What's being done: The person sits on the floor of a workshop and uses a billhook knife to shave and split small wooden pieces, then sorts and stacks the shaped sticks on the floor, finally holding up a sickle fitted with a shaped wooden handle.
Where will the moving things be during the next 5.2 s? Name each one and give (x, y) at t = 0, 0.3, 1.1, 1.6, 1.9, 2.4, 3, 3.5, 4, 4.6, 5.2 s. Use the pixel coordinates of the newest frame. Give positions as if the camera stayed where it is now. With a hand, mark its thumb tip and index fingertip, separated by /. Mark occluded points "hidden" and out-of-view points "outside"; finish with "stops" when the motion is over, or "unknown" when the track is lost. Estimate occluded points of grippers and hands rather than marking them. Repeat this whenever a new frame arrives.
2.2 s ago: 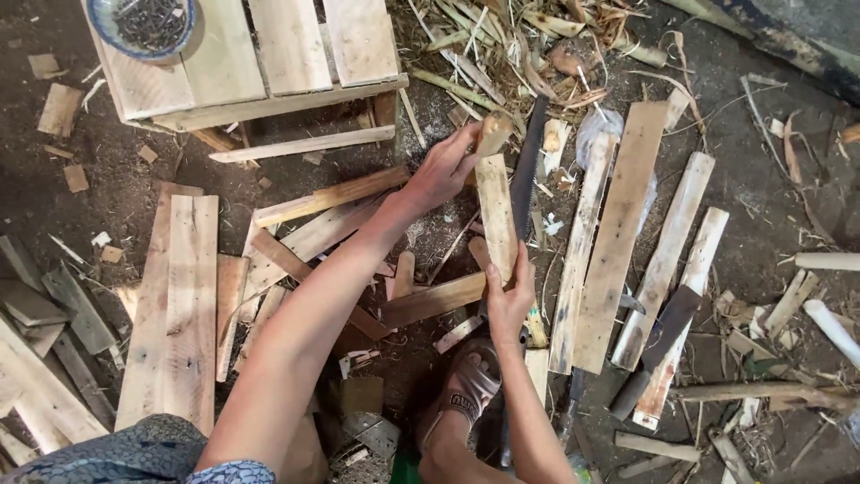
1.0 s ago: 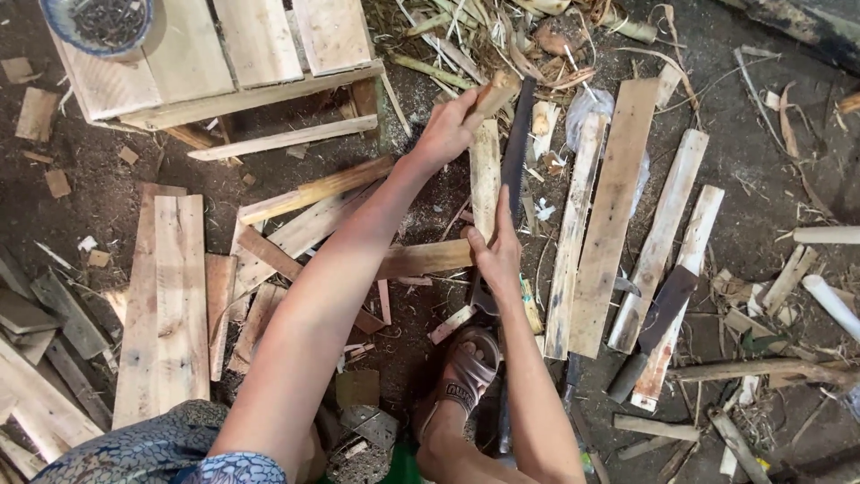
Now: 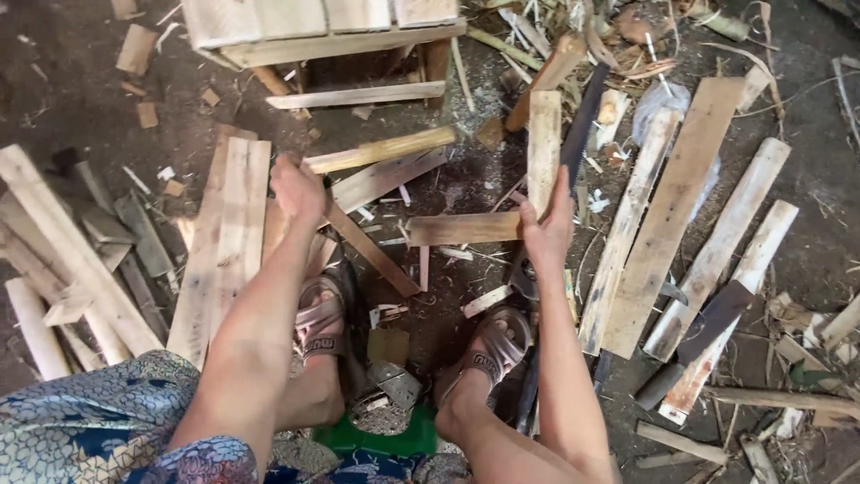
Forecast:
wooden frame of pale slats with a round leg: (543, 155) (542, 153) (545, 148) (545, 150) (546, 150) (543, 148) (544, 151) (542, 149) (538, 152) (536, 149) (521, 149)
thin dark brown slat: (365, 247) (346, 242) (489, 173) (525, 139) (525, 141) (518, 139) (526, 139) (527, 139) (525, 142) (513, 147) (498, 158)
round yellowish wooden leg: (379, 151) (379, 151) (379, 151) (379, 151) (379, 149) (379, 141) (468, 86) (479, 67) (472, 75) (474, 58) (472, 48)
left hand: (307, 166)/(298, 164) (334, 197)/(302, 201) (515, 100)/(510, 87) (477, 86)/(466, 94) (335, 155)/(330, 182) (348, 127)/(315, 140) (475, 89)/(484, 56) (477, 64)/(488, 36) (463, 84)/(467, 63) (468, 70)/(469, 40) (477, 92)/(466, 38)
right hand: (519, 200)/(564, 162) (523, 204)/(563, 169) (532, 206)/(531, 191) (501, 204)/(536, 189) (501, 205)/(537, 191) (501, 206)/(537, 189) (502, 208)/(538, 192) (502, 210)/(535, 191) (502, 211)/(533, 192) (495, 215)/(523, 194) (474, 206)/(504, 191)

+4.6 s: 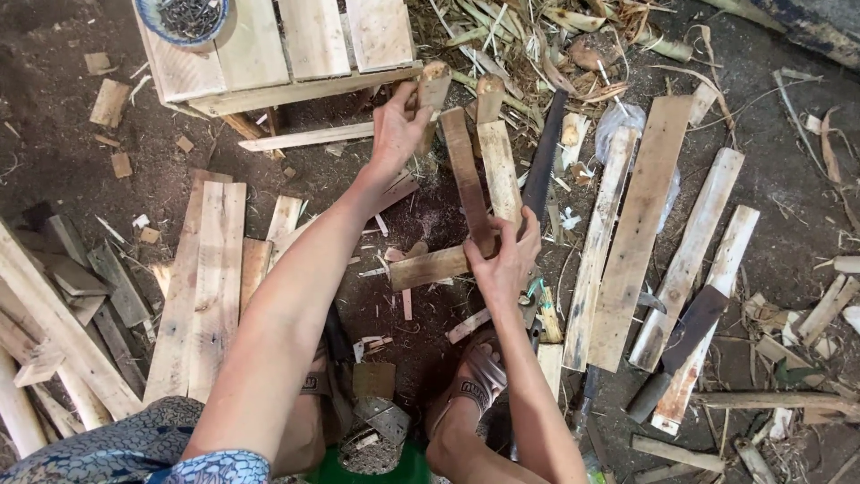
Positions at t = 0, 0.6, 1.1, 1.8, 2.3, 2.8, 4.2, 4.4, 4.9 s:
wooden frame of pale slats with a round leg: (500, 177) (486, 179) (502, 181) (534, 183) (539, 181) (527, 182) (455, 167) stops
thin dark brown slat: (468, 181) (455, 192) (458, 207) (437, 244) (427, 228) (416, 223) (422, 216) (418, 215) (414, 211)
round yellowish wooden leg: (431, 100) (430, 90) (427, 93) (432, 131) (433, 116) (421, 110) (451, 114) (440, 110) (428, 104)
hand saw with dark blade: (540, 172) (540, 172) (540, 172) (540, 172) (540, 172) (540, 172) (538, 210) (552, 204) (641, 228)
left hand: (427, 110)/(426, 83) (440, 129)/(424, 82) (436, 127)/(419, 90) (437, 159)/(422, 113) (432, 147)/(426, 105) (425, 144)/(409, 100) (443, 146)/(435, 101) (436, 148)/(423, 101) (425, 146)/(411, 99)
right hand: (466, 243)/(490, 222) (445, 236)/(473, 219) (506, 232)/(490, 222) (516, 224)/(540, 198) (518, 233)/(548, 197) (496, 230)/(538, 201) (492, 279)/(541, 251) (517, 277)/(561, 250) (481, 208)/(507, 187)

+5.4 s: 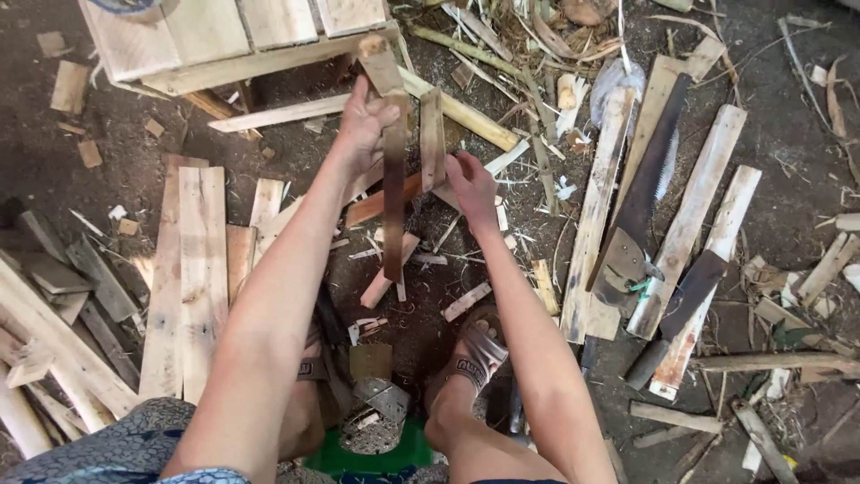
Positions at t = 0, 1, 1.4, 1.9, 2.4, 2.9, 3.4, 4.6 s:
wooden frame of pale slats with a round leg: (431, 140) (540, 196) (516, 192) (513, 203) (522, 193) (530, 195) (529, 199) (533, 206)
thin dark brown slat: (394, 188) (431, 223) (401, 209) (398, 209) (413, 209) (416, 207) (413, 206) (412, 219)
round yellowish wooden leg: (382, 67) (426, 100) (413, 83) (398, 93) (420, 85) (412, 77) (419, 76) (442, 86)
left hand: (394, 111)/(361, 73) (437, 119)/(417, 74) (424, 116)/(412, 74) (412, 116)/(392, 79) (429, 114)/(408, 70) (425, 107)/(398, 66) (431, 107)/(398, 60) (434, 104)/(432, 76)
right hand: (446, 164)/(451, 155) (518, 250)/(530, 219) (501, 247)/(510, 214) (502, 223)/(514, 190) (517, 183)/(540, 144) (555, 143)/(525, 140) (524, 174)/(543, 122) (529, 152)/(550, 113)

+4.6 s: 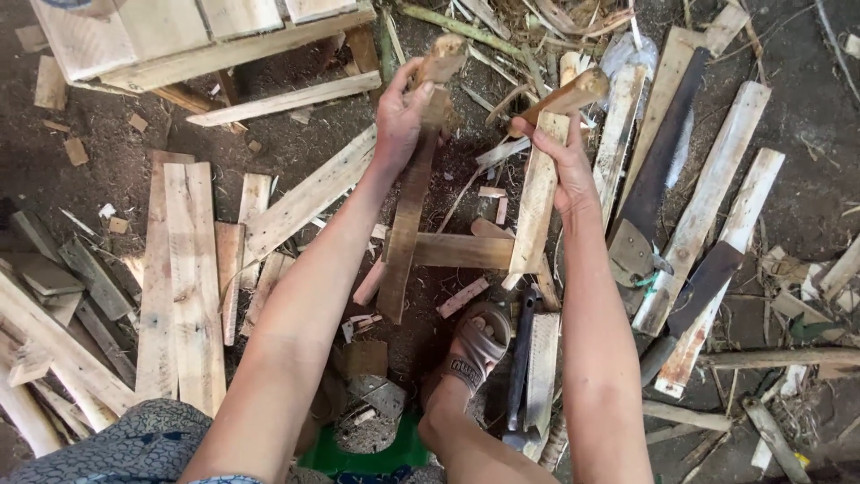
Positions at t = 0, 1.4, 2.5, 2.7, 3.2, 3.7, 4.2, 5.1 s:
wooden frame of pale slats with a round leg: (537, 195) (518, 176) (525, 180) (519, 183) (526, 175) (545, 167) (560, 170) (553, 162)
thin dark brown slat: (410, 208) (401, 194) (388, 194) (382, 188) (383, 175) (380, 171) (327, 193) (317, 214)
round yellowish wooden leg: (441, 65) (421, 60) (411, 57) (395, 52) (396, 57) (402, 55) (328, 92) (318, 127)
short pinkish wooden leg: (371, 281) (371, 281) (371, 281) (371, 281) (371, 281) (371, 281) (371, 281) (334, 283)
left hand: (432, 85)/(430, 54) (412, 80)/(404, 46) (405, 81)/(396, 46) (397, 80)/(389, 47) (395, 67)/(385, 33) (398, 63)/(395, 42) (324, 108)/(319, 93) (389, 202)/(389, 196)
right hand: (535, 137)/(559, 93) (533, 125)/(548, 95) (540, 119)/(554, 93) (532, 123)/(547, 98) (541, 112)/(555, 86) (567, 106)/(584, 86) (583, 108)/(599, 85) (574, 99)/(588, 78)

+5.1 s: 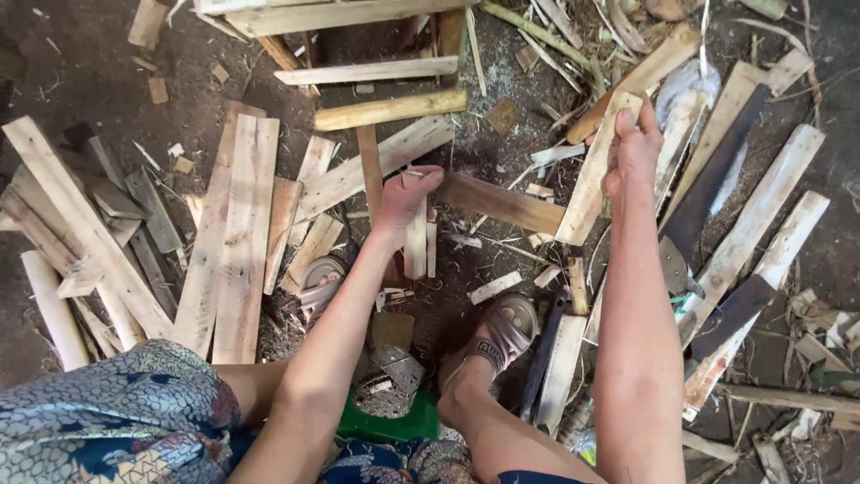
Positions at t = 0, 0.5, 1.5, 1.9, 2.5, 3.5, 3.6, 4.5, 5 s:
wooden frame of pale slats with a round leg: (597, 168) (596, 174) (604, 179) (606, 178) (608, 178) (598, 158) (598, 158) (594, 152) (595, 147)
short pinkish wooden leg: (415, 229) (392, 221) (396, 193) (410, 153) (413, 145) hidden hidden hidden hidden
left hand: (441, 178)/(439, 175) (450, 180)/(452, 172) (477, 201)/(474, 168) (479, 191)/(477, 162) (479, 182)/(469, 169) (473, 202)/(472, 163) (472, 203)/(472, 164) (472, 202)/(471, 163) (456, 165)/(468, 166)
right hand: (630, 111)/(646, 93) (627, 112)/(658, 100) (493, 204)/(482, 159) (493, 205)/(483, 160) (502, 202)/(492, 153) (484, 207)/(464, 168) stops

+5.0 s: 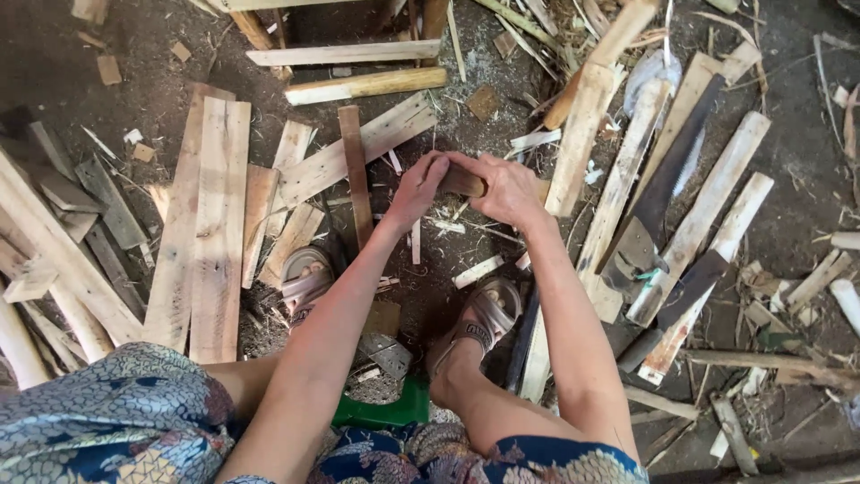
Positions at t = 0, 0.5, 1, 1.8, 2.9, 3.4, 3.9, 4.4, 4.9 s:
wooden frame of pale slats with a round leg: (579, 140) (586, 135) (593, 152) (580, 129) (595, 144) (586, 139) (583, 127) (576, 129) (562, 128)
hammer with dark handle: (524, 343) (524, 343) (524, 343) (524, 343) (524, 343) (524, 343) (571, 333) (584, 312) (532, 315)
long-handled billhook: hidden hidden hidden (585, 338) (641, 354) (657, 357) (638, 350) stops
long wide tan plank: (671, 134) (671, 134) (671, 134) (671, 134) (651, 206) (643, 193) stops
left hand: (444, 159)/(455, 160) (454, 152)/(474, 156) (461, 155)/(464, 154) (449, 156)/(459, 158) (467, 165)/(468, 181) (463, 160)/(468, 161) (462, 157)/(460, 149) (453, 155)/(454, 151) (441, 156)/(448, 153)
right hand: (477, 198)/(451, 157) (477, 194)/(457, 154) (478, 201)/(479, 147) (571, 356)/(591, 357) (639, 373)/(621, 372) (611, 348)/(633, 350) (561, 360)/(553, 354) (574, 305)/(578, 291) (519, 317)/(525, 321)

